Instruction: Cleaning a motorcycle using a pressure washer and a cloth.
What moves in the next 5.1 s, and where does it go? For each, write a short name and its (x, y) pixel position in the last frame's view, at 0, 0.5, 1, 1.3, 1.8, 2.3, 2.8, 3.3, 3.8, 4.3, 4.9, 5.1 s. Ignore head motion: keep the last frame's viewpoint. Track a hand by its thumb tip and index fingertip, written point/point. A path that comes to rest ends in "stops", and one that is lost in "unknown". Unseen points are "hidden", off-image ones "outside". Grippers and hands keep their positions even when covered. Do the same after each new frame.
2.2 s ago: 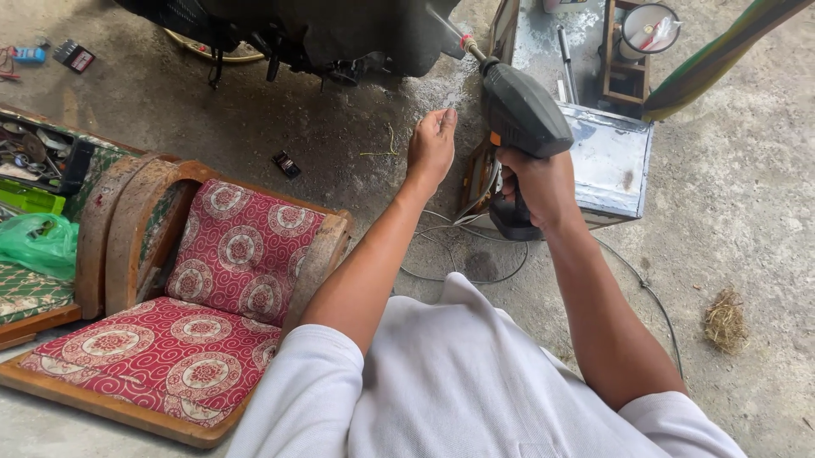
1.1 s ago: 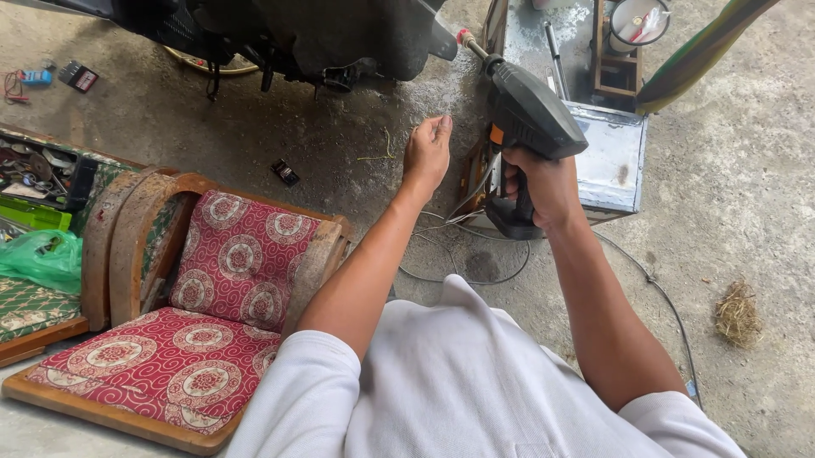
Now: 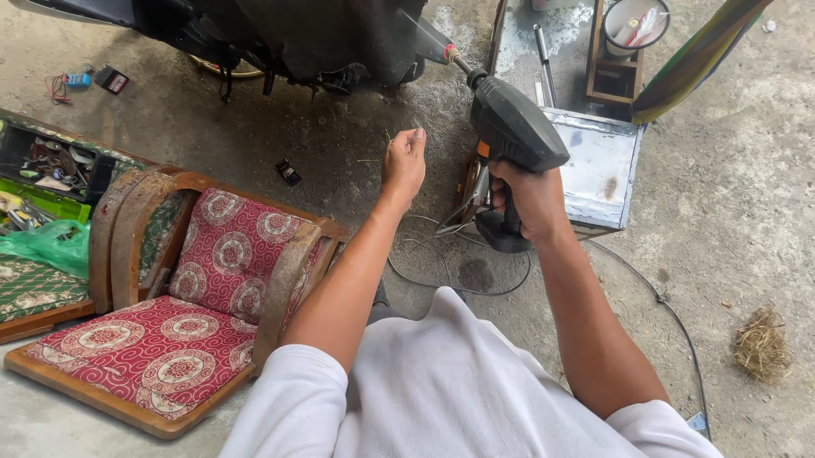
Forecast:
black cordless pressure washer gun: (514, 127) (514, 130) (509, 132) (508, 140) (499, 139) (495, 147) (487, 161) (500, 143) (506, 135) (509, 138) (491, 137) (482, 149)
left hand: (421, 130)/(419, 135) (426, 131)/(423, 136) (427, 131)/(424, 135) (428, 131)/(425, 135) (426, 129)/(422, 132) (425, 134)/(421, 138) (424, 136)/(422, 141) (429, 139)/(427, 144) (424, 140)/(423, 144) (424, 131)/(422, 136) (410, 97)/(414, 102) (419, 85)/(420, 88)
right hand: (494, 168)/(493, 167) (493, 168)/(493, 169) (491, 169)/(490, 170) (489, 177)/(488, 176) (481, 179)/(481, 179) (478, 185)/(477, 185) (475, 195)/(476, 197) (481, 181)/(483, 183) (487, 176)/(486, 176) (487, 178)/(488, 179) (466, 171)/(470, 164) (456, 179)/(461, 174)

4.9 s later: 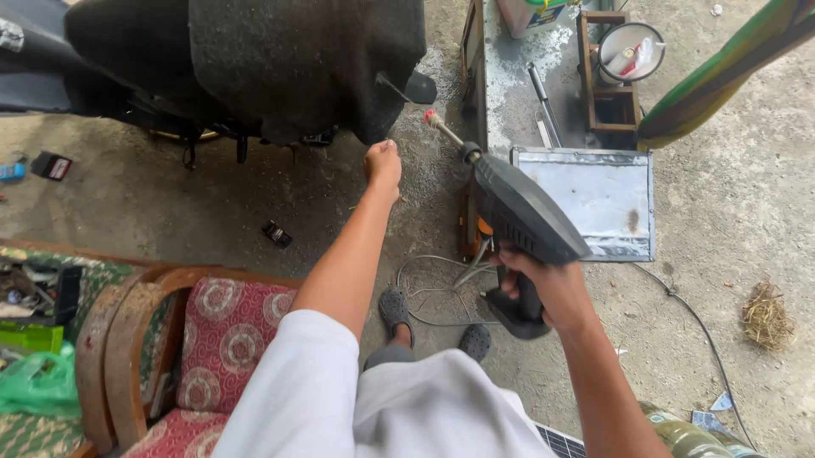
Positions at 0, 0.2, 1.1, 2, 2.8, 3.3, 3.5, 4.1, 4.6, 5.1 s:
black cordless pressure washer gun: (525, 216) (512, 225) (501, 217) (504, 222) (511, 249) (534, 291) (548, 286) (507, 264) (469, 259) (459, 252)
left hand: (392, 140)/(395, 142) (394, 118)/(393, 119) (397, 109)/(400, 111) (384, 185)/(379, 184) (409, 144)/(415, 146) (366, 142)/(373, 144) (372, 158)/(382, 165) (387, 181)/(390, 181) (385, 181)/(391, 184) (384, 176)/(388, 182)
right hand: (503, 257)/(504, 246) (491, 264)/(492, 253) (475, 253)/(477, 244) (479, 259)/(483, 257) (493, 292)/(495, 291) (520, 339)/(530, 348) (531, 336)/(535, 335) (499, 307)/(500, 308) (463, 300)/(467, 300) (451, 296)/(456, 295)

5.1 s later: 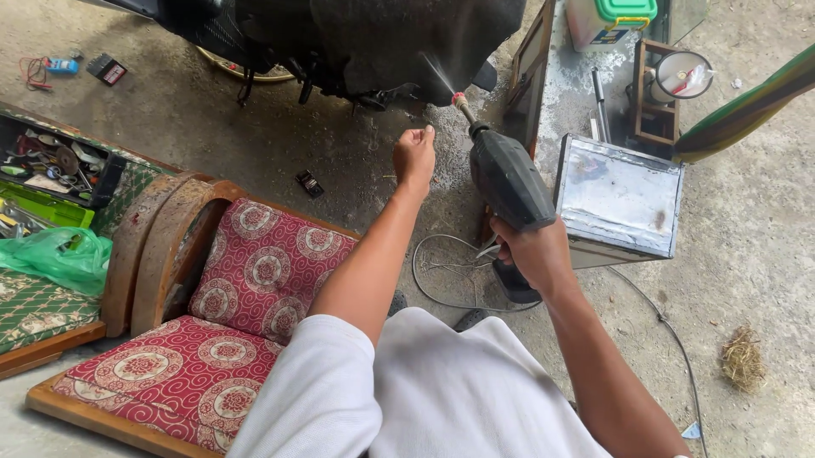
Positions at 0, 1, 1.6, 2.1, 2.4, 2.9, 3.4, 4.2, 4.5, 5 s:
black cordless pressure washer gun: (509, 182) (493, 192) (490, 186) (491, 177) (485, 184) (484, 180) (493, 168) (494, 165) (486, 173) (488, 164)
left hand: (429, 126)/(429, 136) (422, 137)/(423, 145) (420, 135)/(421, 142) (417, 134)/(419, 143) (415, 138)/(417, 147) (416, 135)/(418, 144) stops
right hand: (493, 220)/(496, 223) (483, 229)/(491, 235) (480, 224)/(489, 230) (481, 217)/(487, 220) (476, 223)/(484, 226) (477, 219)/(485, 222) (481, 211)/(488, 212) (484, 208)/(488, 208) (477, 213)/(487, 215) (478, 208)/(488, 208)

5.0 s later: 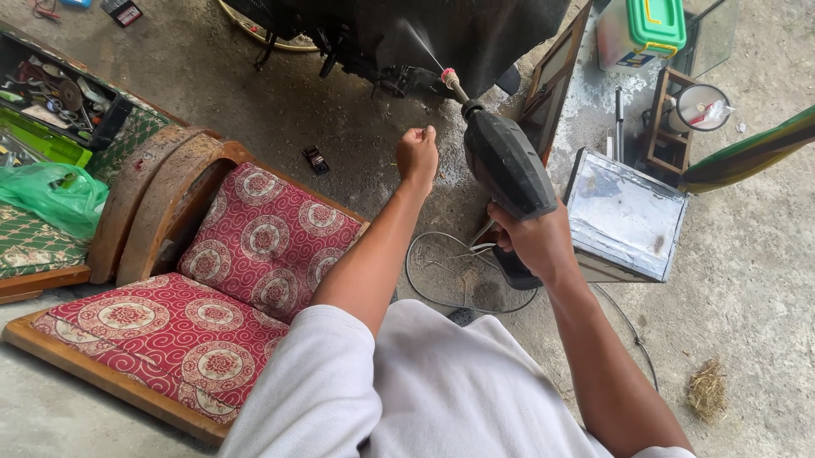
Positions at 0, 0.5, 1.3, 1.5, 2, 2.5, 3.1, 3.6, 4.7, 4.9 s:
black cordless pressure washer gun: (507, 167) (497, 165) (508, 141) (511, 136) (515, 124) (514, 124) (497, 148) (493, 127) (480, 122) (473, 139)
left hand: (429, 127)/(432, 135) (423, 126)/(427, 134) (423, 122)/(425, 130) (423, 119)/(426, 126) (424, 116)/(425, 124) (424, 113)/(426, 121) (418, 112)/(421, 120) (411, 108)/(414, 115) stops
right hand: (490, 208)/(499, 210) (484, 207)/(491, 208) (492, 186)/(496, 185) (493, 180)/(498, 181) (496, 169)/(502, 171) (497, 170)/(503, 172) (489, 189)/(496, 187) (483, 171)/(485, 168) (471, 166)/(477, 171) (467, 179)/(473, 183)

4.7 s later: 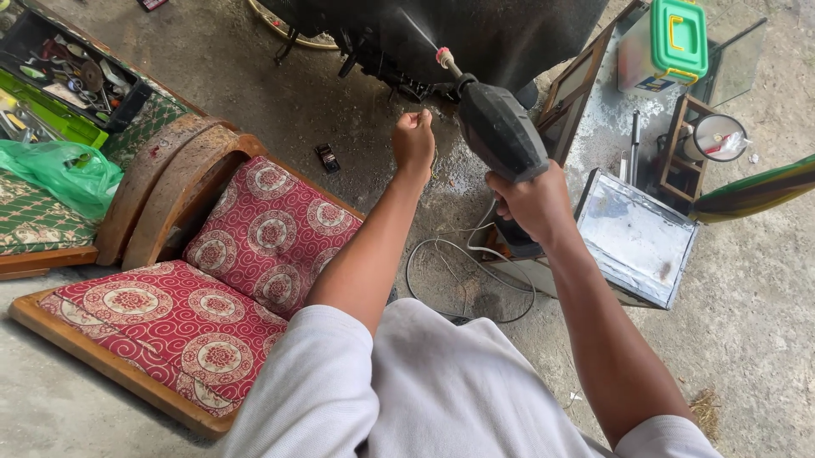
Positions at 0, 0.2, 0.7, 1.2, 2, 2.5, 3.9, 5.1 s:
black cordless pressure washer gun: (502, 134) (493, 150) (512, 121) (489, 148) (512, 107) (506, 109) (496, 143) (505, 189)
left hand: (425, 110)/(428, 117) (424, 113)/(427, 119) (422, 110)/(426, 117) (419, 112)/(422, 119) (420, 113)/(423, 120) (419, 113)/(422, 120) (426, 128)/(428, 135) (441, 144)/(440, 153)
right hand: (489, 177)/(494, 182) (483, 189)/(488, 194) (498, 166)/(501, 167) (482, 189)/(488, 194) (498, 153)/(503, 157) (493, 155)/(499, 158) (482, 185)/(487, 188) (485, 224)/(489, 231)

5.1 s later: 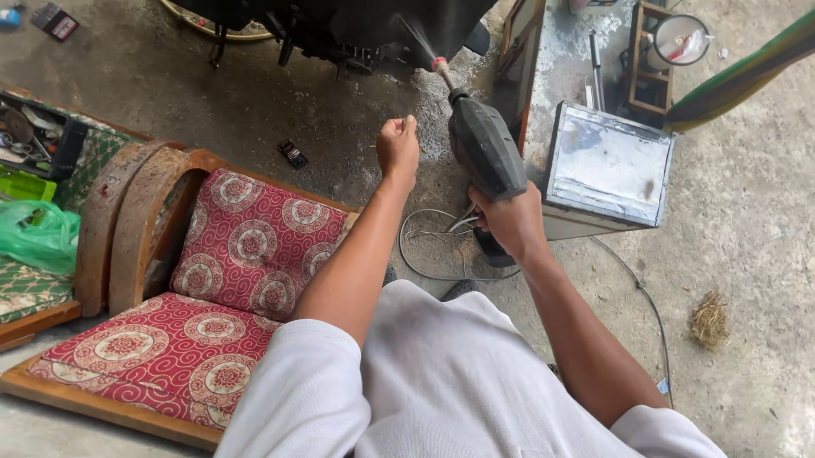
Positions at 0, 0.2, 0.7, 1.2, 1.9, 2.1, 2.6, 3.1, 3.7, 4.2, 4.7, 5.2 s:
black cordless pressure washer gun: (485, 149) (486, 141) (486, 144) (482, 159) (455, 170) (465, 172) (450, 169) (451, 167) (448, 164) (434, 171) (469, 169) (485, 172)
left hand: (411, 115)/(412, 124) (411, 112)/(413, 120) (411, 108)/(413, 116) (411, 113)/(413, 121) (399, 115)/(401, 124) (399, 115)/(401, 124) (398, 113)/(401, 123) (387, 112)/(390, 120) (379, 113)/(383, 122) (375, 116)/(377, 125) (391, 121)/(392, 129) (405, 120)/(406, 129)
right hand: (473, 190)/(479, 196) (469, 183)/(477, 193) (467, 183)/(474, 190) (465, 198)/(471, 207) (445, 209)/(453, 215) (450, 209)/(458, 216) (437, 210)/(447, 212) (438, 206)/(444, 210) (435, 204)/(444, 208) (425, 212)/(435, 215) (452, 208)/(461, 214) (466, 210)/(472, 221)

